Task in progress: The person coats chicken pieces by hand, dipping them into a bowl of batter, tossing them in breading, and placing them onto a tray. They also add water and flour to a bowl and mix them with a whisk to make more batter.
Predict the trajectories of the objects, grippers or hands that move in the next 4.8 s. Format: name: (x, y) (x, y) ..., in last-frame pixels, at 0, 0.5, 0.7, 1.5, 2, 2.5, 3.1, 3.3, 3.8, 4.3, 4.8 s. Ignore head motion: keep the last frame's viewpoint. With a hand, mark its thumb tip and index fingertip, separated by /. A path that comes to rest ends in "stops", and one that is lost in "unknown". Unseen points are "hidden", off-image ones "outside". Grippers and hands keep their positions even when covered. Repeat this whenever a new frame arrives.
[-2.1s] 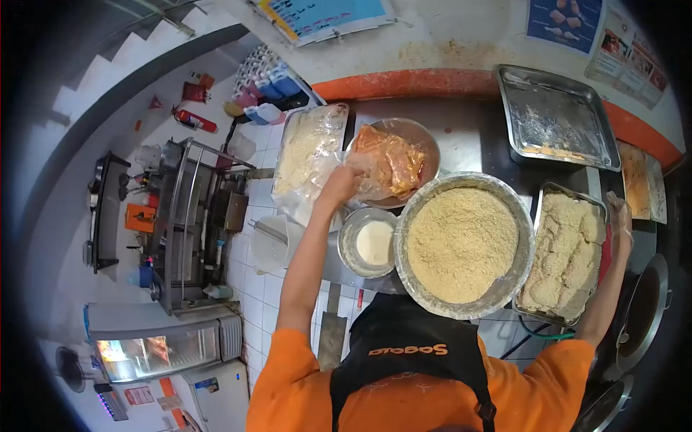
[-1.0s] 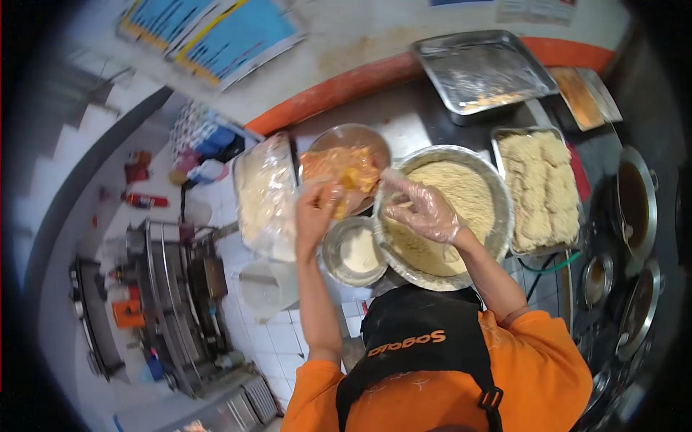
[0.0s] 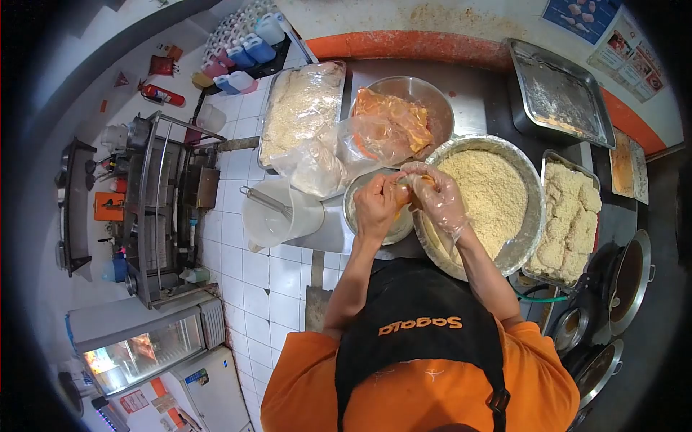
raw chicken fillet: (404, 190) (397, 191) (394, 188) (390, 213) (388, 204) (386, 211) (373, 207) (396, 199) (466, 190) hidden hidden
left hand: (390, 177)/(397, 180) (390, 184)/(384, 170) (382, 192)/(377, 180) (385, 216)/(389, 206) (379, 203)/(377, 198) (395, 224)/(389, 217) (365, 210)/(359, 202) (389, 205)/(380, 192) (445, 204)/(436, 194) (383, 207)/(376, 205) (380, 210)/(375, 208)
right hand: (407, 182)/(404, 171) (421, 164)/(422, 145) (421, 164)/(423, 138) (489, 185)/(489, 174) (460, 205)/(459, 168) (449, 227)/(447, 184) (444, 224)/(442, 179) (450, 223)/(451, 202) (479, 221)/(493, 206) (458, 222)/(471, 211) (469, 193)/(490, 186)

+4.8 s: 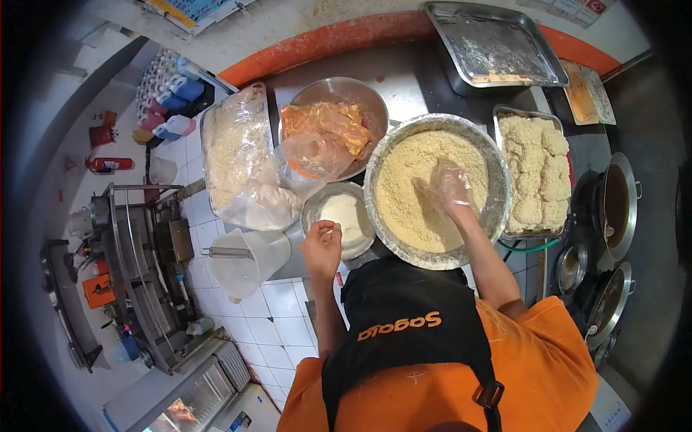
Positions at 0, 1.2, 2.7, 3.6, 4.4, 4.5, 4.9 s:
left hand: (337, 227)/(332, 226) (332, 227)/(327, 227) (325, 233)/(321, 232) (310, 155)/(313, 151) (328, 132)/(317, 132) (329, 134)/(317, 135) (307, 121)/(303, 116)
right hand: (423, 179)/(444, 164) (425, 220)/(433, 204) (539, 127)/(533, 125) (553, 147)/(556, 143) (531, 185)/(530, 180) (526, 184)/(526, 178) (485, 160)/(485, 151)

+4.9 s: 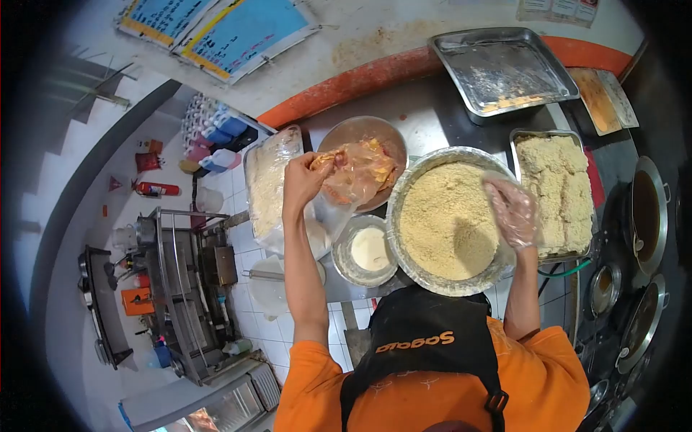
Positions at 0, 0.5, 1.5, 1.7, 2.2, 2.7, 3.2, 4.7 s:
raw chicken fillet: (331, 161) (362, 224) (381, 255) (369, 254) (361, 254) (371, 240) (429, 218) hidden
left hand: (331, 163)/(329, 159) (357, 224)/(358, 216) (383, 260)/(382, 252) (359, 251)/(360, 247) (354, 252)/(350, 251) (368, 240)/(360, 233) (396, 231)/(388, 223) (360, 253)/(356, 251)
right hand: (488, 188)/(489, 180) (368, 206)/(363, 202) (449, 195)/(443, 190) (451, 196)/(448, 186) (439, 242)/(430, 211) (436, 251)/(428, 228) (456, 239)/(467, 216) (452, 255)/(465, 235)

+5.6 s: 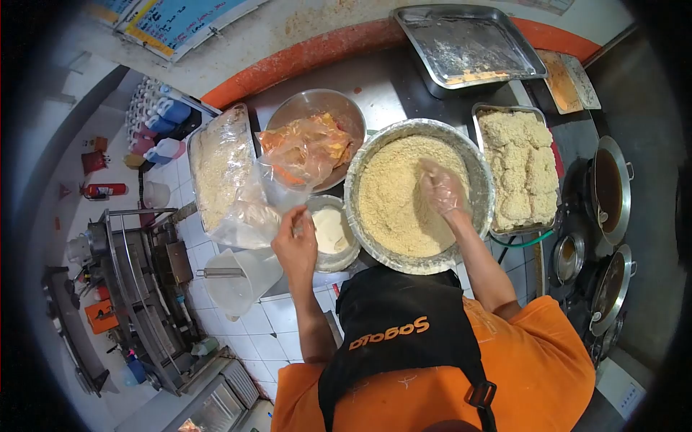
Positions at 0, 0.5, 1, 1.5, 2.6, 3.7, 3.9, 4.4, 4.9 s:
raw chicken fillet: hidden hidden (502, 154) (533, 156) hidden hidden hidden hidden hidden
raw chicken fillet: hidden hidden hidden hidden (318, 177) (328, 225) (329, 228) (317, 234) (392, 186)
clear plastic bag of marinated chicken: (303, 151) (311, 142) (311, 140) (314, 140) (302, 152) stops
left hand: (307, 217)/(303, 211) (306, 150)/(306, 149) (309, 158)/(309, 155) (311, 153)/(310, 150) (300, 179)/(300, 170) (315, 228)/(313, 226) (320, 226)/(318, 223) (309, 235)/(304, 231) (370, 201)/(361, 194)
right hand: (423, 187)/(422, 175) (401, 187)/(411, 174) (510, 143)/(500, 136) (523, 148)/(531, 152) (333, 169)/(326, 166) (405, 192)/(406, 161) (389, 223)/(376, 181) (390, 226)/(372, 187) (434, 209)/(444, 186)

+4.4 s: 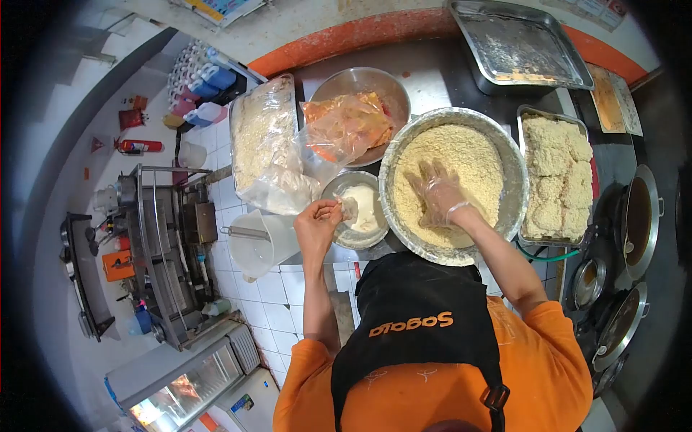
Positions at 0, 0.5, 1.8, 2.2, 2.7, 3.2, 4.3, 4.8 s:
raw chicken fillet: (348, 210) (430, 173) hidden (441, 173) hidden hidden (535, 175) (558, 196)
left hand: (340, 208)/(336, 204) (406, 183)/(398, 174) (346, 217)/(342, 214) (368, 222)/(365, 214) (385, 223)/(386, 222) (393, 232)/(395, 234) (367, 225)/(365, 216) (364, 223)/(363, 216)
right hand: (422, 212)/(410, 171) (467, 203)/(481, 182) (439, 174)/(450, 161) (446, 224)/(462, 203) (430, 216)/(444, 206) (433, 198)/(429, 170) (553, 165)/(543, 162) (553, 182)/(564, 184)

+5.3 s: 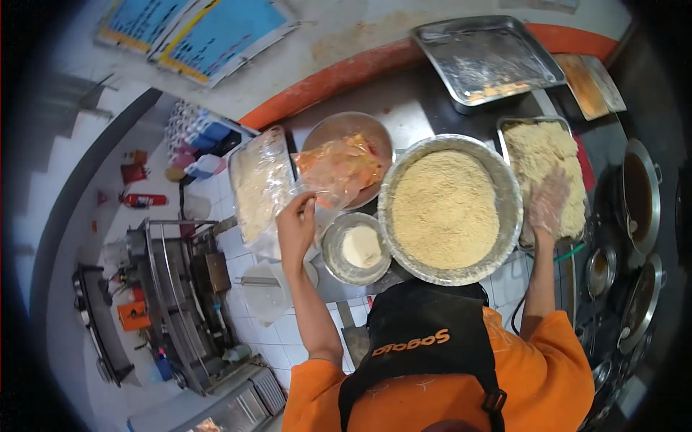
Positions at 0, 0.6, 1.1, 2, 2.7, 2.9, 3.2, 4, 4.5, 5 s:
raw chicken fillet: hidden hidden (317, 155) (356, 245) (350, 235) (342, 247) (330, 247) (361, 248) (367, 246) (358, 247)
left hand: (313, 202)/(312, 194) (344, 177)/(340, 176) (309, 150)/(307, 140) (332, 232)/(357, 247) (327, 241)/(328, 235) (327, 243)/(324, 232) (333, 245)/(327, 240) (353, 240)/(348, 243) (357, 243)/(353, 240) (354, 247)/(349, 243)
right hand: (536, 185)/(555, 169) (575, 217)/(578, 204) (481, 189)/(477, 181) (355, 231)/(360, 230) (364, 217)/(364, 209) (381, 221)/(378, 210) (446, 196)/(442, 187) (449, 190)/(450, 176) (428, 238)/(411, 193) (426, 235)/(403, 211)

